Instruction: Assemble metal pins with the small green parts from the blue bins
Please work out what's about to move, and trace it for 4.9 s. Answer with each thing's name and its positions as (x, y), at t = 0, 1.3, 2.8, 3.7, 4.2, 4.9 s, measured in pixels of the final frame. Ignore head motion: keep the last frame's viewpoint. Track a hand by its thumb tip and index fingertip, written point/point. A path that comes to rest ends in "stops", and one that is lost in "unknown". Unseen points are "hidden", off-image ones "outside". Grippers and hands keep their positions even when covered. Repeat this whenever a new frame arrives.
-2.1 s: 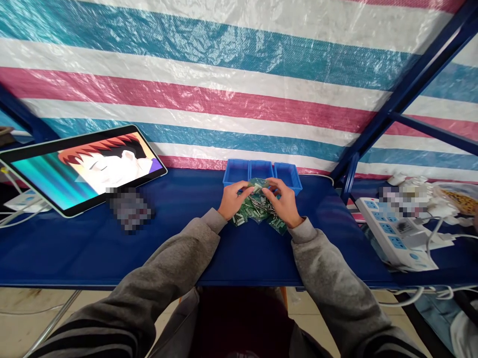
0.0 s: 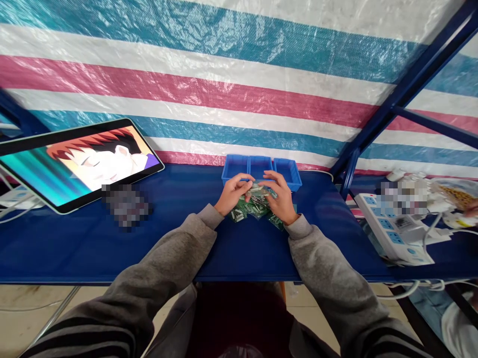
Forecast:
small green circuit board in clear bag: (256, 187) (256, 188) (260, 170) stops
thin metal pin: hidden hidden hidden (244, 185) (255, 187) (254, 188)
left hand: (252, 182)/(254, 181) (248, 180)/(252, 190) (240, 192)/(242, 187) (240, 185)/(244, 186) (250, 188)/(253, 187) (250, 187)/(249, 191)

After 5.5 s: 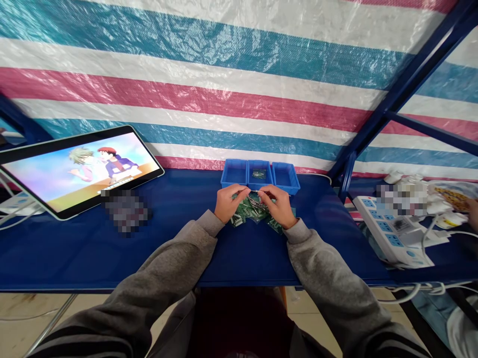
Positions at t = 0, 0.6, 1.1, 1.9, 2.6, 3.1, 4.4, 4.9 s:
thin metal pin: (254, 191) (254, 188) (255, 192) (252, 192) (254, 191) (252, 192) (241, 181) (242, 172)
left hand: (249, 190)/(249, 194) (249, 188)/(248, 190) (254, 192)/(250, 194) (250, 191)/(251, 191) (251, 192)/(249, 198) (249, 190)/(243, 205) (241, 181)/(243, 180) (240, 194)/(244, 197)

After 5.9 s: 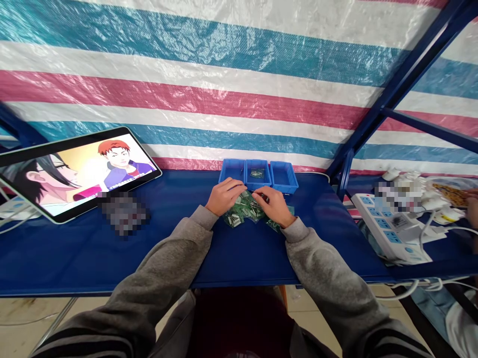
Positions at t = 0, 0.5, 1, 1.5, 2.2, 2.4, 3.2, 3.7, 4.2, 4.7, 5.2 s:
small green circuit board in clear bag: (249, 196) (252, 190) (252, 189) (258, 196) (252, 189) (253, 190) (255, 187) (254, 186) (251, 190) (254, 187) (255, 190)
left hand: (242, 191)/(247, 190) (251, 191)/(251, 186) (251, 191)/(251, 178) (259, 203)/(258, 196) (247, 186)/(250, 188) (251, 191)/(250, 190) (251, 191)/(248, 196) (245, 185)/(250, 186) (248, 186)/(245, 181) (250, 188)/(247, 177) (253, 193)/(251, 183)
right hand: (253, 195)/(252, 197) (256, 192)/(255, 195) (264, 190)/(258, 186) (269, 193)/(274, 199) (260, 191)/(256, 191) (259, 190)/(258, 189) (262, 188)/(261, 183) (262, 189)/(258, 188) (261, 192)/(253, 189) (265, 189)/(259, 180) (266, 187)/(262, 183)

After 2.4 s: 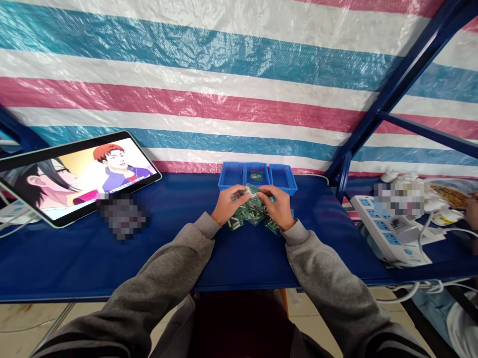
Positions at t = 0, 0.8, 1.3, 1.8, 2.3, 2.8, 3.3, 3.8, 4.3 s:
small green circuit board in clear bag: (252, 193) (254, 190) (253, 189) (250, 193) (253, 190) (254, 193) (252, 192) (250, 195) (258, 181)
left hand: (251, 194)/(250, 193) (251, 194)/(247, 199) (244, 188)/(250, 189) (248, 189)/(244, 184) (249, 191)/(247, 180) (252, 195)/(251, 186) (250, 193)/(251, 191) (246, 187)/(243, 184) (230, 179)/(232, 184)
right hand: (259, 193)/(257, 191) (261, 191)/(260, 186) (261, 192)/(257, 191) (261, 195)/(253, 192) (264, 191)/(258, 183) (265, 190)/(261, 186) (259, 192)/(256, 192) (259, 195)/(254, 194) (266, 186)/(267, 185)

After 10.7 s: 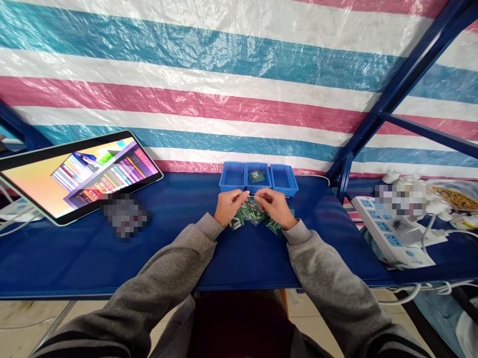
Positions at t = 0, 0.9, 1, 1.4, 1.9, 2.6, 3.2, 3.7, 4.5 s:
thin metal pin: (251, 196) (253, 197) (254, 196) (248, 194) hidden hidden (231, 181) stops
left hand: (249, 193)/(246, 204) (250, 196)/(250, 197) (250, 196)/(250, 198) (246, 192)/(245, 192) (246, 201)/(243, 200) (239, 191)/(239, 193) (248, 194)/(247, 196) (250, 196)/(250, 195) (248, 191)/(245, 203)

